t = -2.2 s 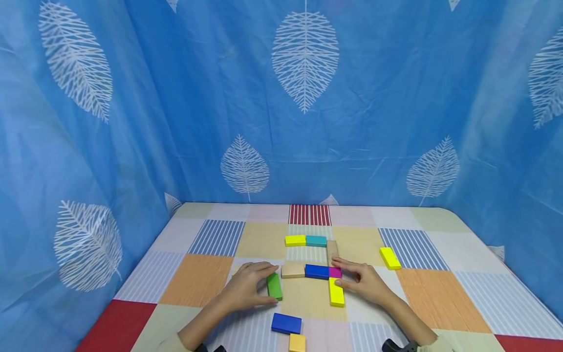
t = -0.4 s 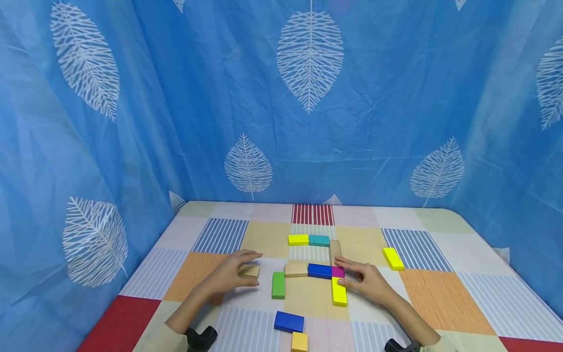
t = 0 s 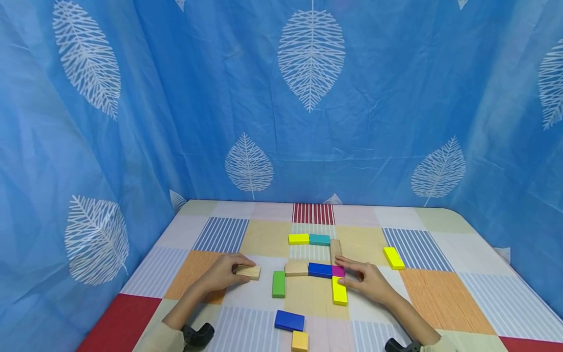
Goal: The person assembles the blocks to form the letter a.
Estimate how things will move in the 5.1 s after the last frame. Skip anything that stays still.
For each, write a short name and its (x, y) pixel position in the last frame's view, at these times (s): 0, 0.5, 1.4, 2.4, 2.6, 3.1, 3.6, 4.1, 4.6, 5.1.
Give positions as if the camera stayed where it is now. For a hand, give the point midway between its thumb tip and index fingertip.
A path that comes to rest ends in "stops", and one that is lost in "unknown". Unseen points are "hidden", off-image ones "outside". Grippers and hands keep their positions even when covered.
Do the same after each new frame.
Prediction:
plain wooden block: (249, 272) (290, 289) (301, 302) (301, 302) (301, 302) (301, 302) (301, 302) (298, 305) stops
left hand: (256, 275) (296, 293) (304, 289) (285, 275) stops

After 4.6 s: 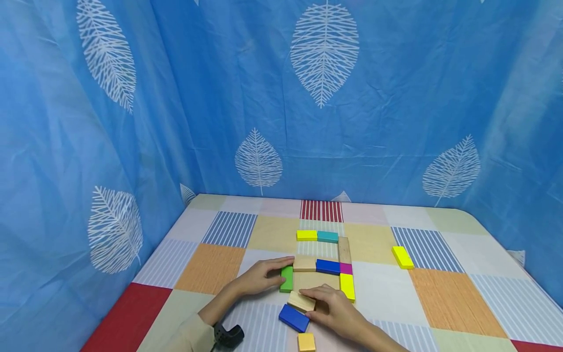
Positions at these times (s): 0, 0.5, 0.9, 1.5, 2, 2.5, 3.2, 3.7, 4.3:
dark blue rectangular block: (294, 318) (294, 318) (294, 318) (293, 316) (292, 317) (292, 318) (326, 331) (340, 319) (339, 318)
small orange-yellow square block: (306, 342) (306, 342) (306, 342) (306, 342) (306, 338) (307, 338) (349, 347) (362, 336) (362, 341)
right hand: (304, 304) (303, 304) (304, 304) (291, 319) (288, 329) (289, 332) (332, 342) (345, 331) (336, 321)

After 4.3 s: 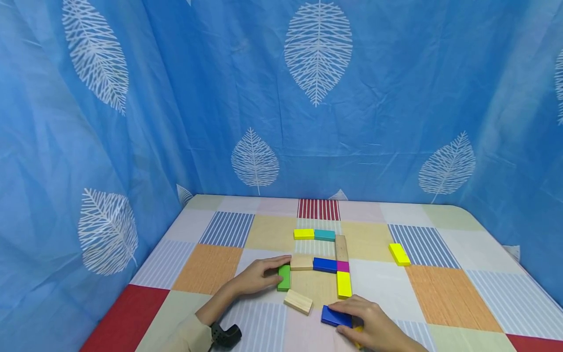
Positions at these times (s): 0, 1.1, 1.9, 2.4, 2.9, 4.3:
dark blue rectangular block: (336, 317) (326, 308) (326, 308) (324, 309) (321, 312) (316, 312)
right hand: (333, 320) (324, 305) (315, 310) (312, 312) (309, 315) (298, 308)

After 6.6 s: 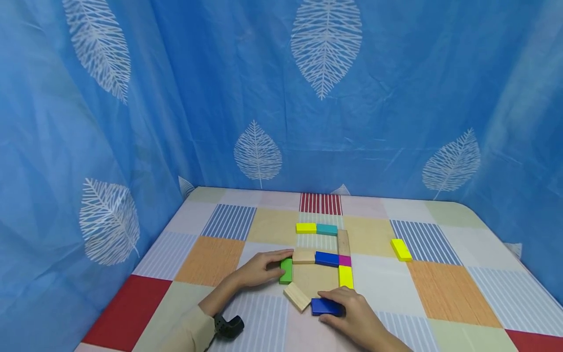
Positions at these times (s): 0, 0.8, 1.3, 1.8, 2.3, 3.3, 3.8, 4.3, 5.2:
small orange-yellow square block: (362, 333) (362, 333) (362, 333) (363, 330) (355, 304) (346, 300) stops
right hand: (317, 307) (319, 310) (346, 311) (361, 330) (356, 308) (353, 304) (352, 304) (353, 304) (333, 308)

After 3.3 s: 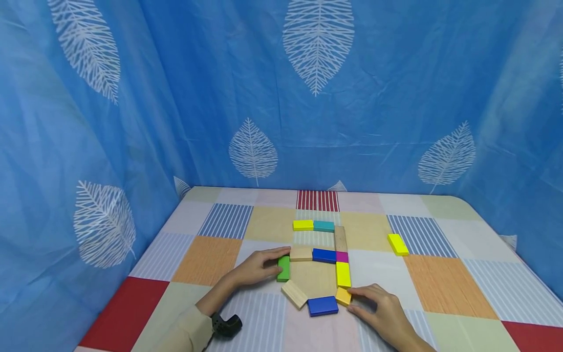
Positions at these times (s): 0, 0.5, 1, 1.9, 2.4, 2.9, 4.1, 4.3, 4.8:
bright yellow rectangular block: (398, 244) (398, 244) (398, 244) (398, 244) (398, 244) (398, 244) (397, 245) (387, 248) (371, 288)
right hand: (350, 300) (350, 300) (350, 300) (330, 304) (331, 304) (333, 302) (402, 249) (395, 254) (379, 290)

